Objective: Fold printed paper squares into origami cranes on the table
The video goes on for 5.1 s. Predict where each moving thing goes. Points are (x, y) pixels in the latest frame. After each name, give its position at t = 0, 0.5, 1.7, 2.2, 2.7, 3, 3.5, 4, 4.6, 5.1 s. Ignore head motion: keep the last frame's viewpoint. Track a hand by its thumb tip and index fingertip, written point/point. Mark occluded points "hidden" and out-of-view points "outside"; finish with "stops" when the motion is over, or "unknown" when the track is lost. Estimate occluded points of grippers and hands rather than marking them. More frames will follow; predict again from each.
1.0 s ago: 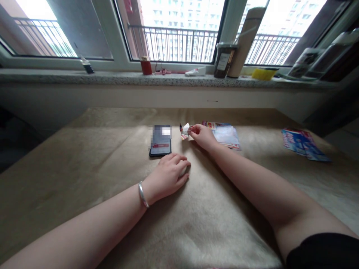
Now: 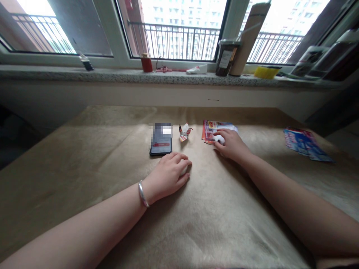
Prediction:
printed paper square: (222, 133) (222, 134) (222, 137) (203, 152) (200, 167) (199, 170) (199, 173) (198, 174) (198, 173) (195, 174)
left hand: (189, 175)/(192, 166) (189, 175)/(193, 166) (189, 175)/(193, 166) (188, 173)/(190, 164) (189, 173)/(193, 163) (192, 178)/(198, 168) (193, 180)/(202, 171) (194, 182)/(201, 175) (192, 179)/(197, 176) (189, 176)/(186, 177)
right hand: (213, 141)/(212, 136) (215, 144)/(213, 140) (215, 151)/(216, 153) (209, 167)/(209, 170) (216, 181)/(214, 183) (216, 173)/(212, 174) (203, 166)/(202, 167) (203, 164)/(203, 165) (210, 175)/(200, 170) (205, 173)/(193, 166)

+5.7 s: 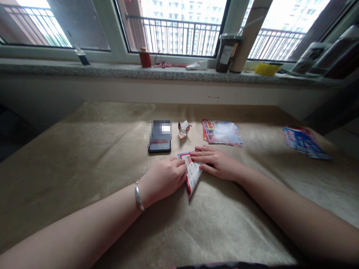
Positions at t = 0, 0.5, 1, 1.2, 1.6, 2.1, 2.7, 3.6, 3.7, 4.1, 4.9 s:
printed paper square: (192, 170) (194, 169) (194, 169) (194, 169) (195, 169) (196, 168) (194, 165) (197, 166) (197, 165) stops
left hand: (189, 173)/(188, 172) (191, 171)/(186, 173) (191, 171)/(186, 173) (192, 172)/(188, 171) (193, 173)/(193, 164) (195, 172)/(196, 164) (193, 174)/(195, 168) (197, 176)/(200, 172) (197, 176)/(200, 174) (197, 177)/(206, 172) (198, 177)/(209, 172)
right hand: (199, 168)/(187, 160) (199, 166)/(189, 158) (199, 165)/(188, 158) (199, 166)/(188, 158) (200, 166)/(189, 157) (201, 166)/(191, 159) (200, 168)/(196, 169) (205, 169)/(204, 170) (205, 169)/(204, 168) (204, 169)/(205, 168) (208, 170)/(208, 173)

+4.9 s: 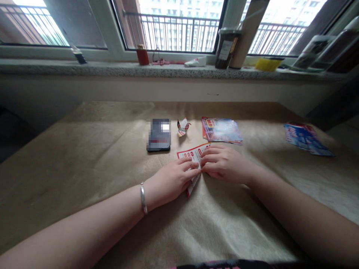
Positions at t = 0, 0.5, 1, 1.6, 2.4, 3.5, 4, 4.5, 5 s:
left hand: (194, 177)/(205, 172) (193, 179)/(201, 175) (193, 179)/(201, 176) (192, 181)/(200, 178) (191, 181)/(200, 178) (197, 197)/(202, 183) (186, 184)/(199, 179) (185, 170)/(192, 169) (189, 175)/(196, 169)
right hand: (204, 170)/(204, 173) (206, 167)/(207, 169) (209, 162)/(210, 163) (214, 154)/(212, 154) (217, 149)/(213, 149) (204, 166)/(202, 166) (207, 166)/(210, 165) (204, 166)/(198, 169) (202, 167)/(197, 169)

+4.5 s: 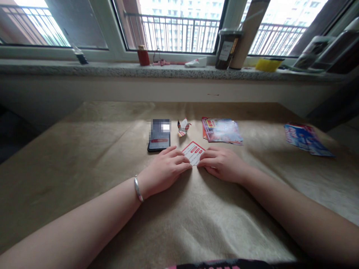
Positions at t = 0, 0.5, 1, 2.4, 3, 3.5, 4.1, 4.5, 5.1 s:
left hand: (185, 169)/(193, 168) (189, 174)/(196, 167) (185, 168)/(188, 169) (170, 165)/(171, 173) (161, 164)/(164, 173) (169, 166)/(171, 172) (164, 166)/(165, 172) (180, 169)/(186, 165) (181, 172)/(188, 169)
right hand: (204, 165)/(198, 168) (202, 165)/(197, 168) (203, 165)/(198, 168) (204, 166)/(199, 170) (205, 167)/(199, 170) (205, 166)/(199, 170) (215, 166)/(211, 170) (206, 164)/(200, 167) (214, 164)/(207, 168)

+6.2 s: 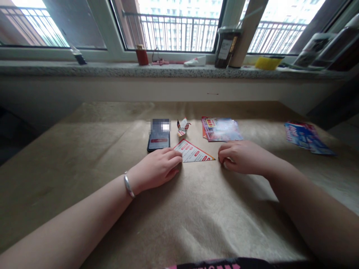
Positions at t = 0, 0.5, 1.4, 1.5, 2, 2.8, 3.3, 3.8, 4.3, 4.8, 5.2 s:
printed paper square: (188, 154) (190, 155) (196, 168) (197, 169) (194, 167) (189, 167) (190, 167) (192, 165) (194, 164) (202, 162) (204, 161)
left hand: (178, 168)/(182, 165) (185, 179)/(194, 172) (181, 175)/(188, 164) (181, 175)/(189, 166) (182, 178)/(190, 169) (185, 177)/(185, 169) (186, 178)/(187, 168) (189, 176)/(190, 165) (185, 178)/(184, 156) (185, 178)/(193, 166) (185, 177)/(195, 167)
right hand: (227, 160)/(223, 165) (204, 161)/(196, 162) (203, 160)/(200, 158) (202, 161)/(199, 158) (195, 178)/(187, 158) (191, 186)/(189, 170) (192, 184)/(191, 172) (195, 179)/(196, 174) (203, 167)/(210, 171) (214, 153)/(219, 158) (217, 152)/(223, 156)

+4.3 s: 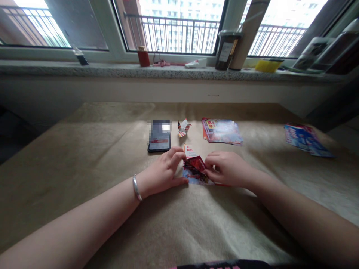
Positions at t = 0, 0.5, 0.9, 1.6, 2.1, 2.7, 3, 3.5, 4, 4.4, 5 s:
printed paper square: (196, 167) (204, 165) (206, 164) (205, 165) (204, 165) (203, 164) (204, 163) (203, 165) (202, 170) (202, 173) (202, 175)
left hand: (188, 180)/(188, 160) (188, 180)/(196, 168) (188, 180)/(197, 170) (189, 185)/(196, 170) (188, 180)/(192, 169) (183, 171)/(190, 167) (181, 168)/(190, 167) (185, 171)/(191, 167) (187, 178)/(195, 169) (186, 182)/(198, 177) (186, 179)/(196, 178)
right hand: (206, 170)/(212, 174) (215, 157)/(220, 161) (218, 155)/(224, 159) (217, 153)/(215, 153) (208, 169)/(201, 164) (221, 165)/(205, 167) (227, 171)/(207, 170) (220, 176)/(214, 177) (222, 175)/(219, 177) (215, 167)/(215, 168) (206, 162)/(208, 164)

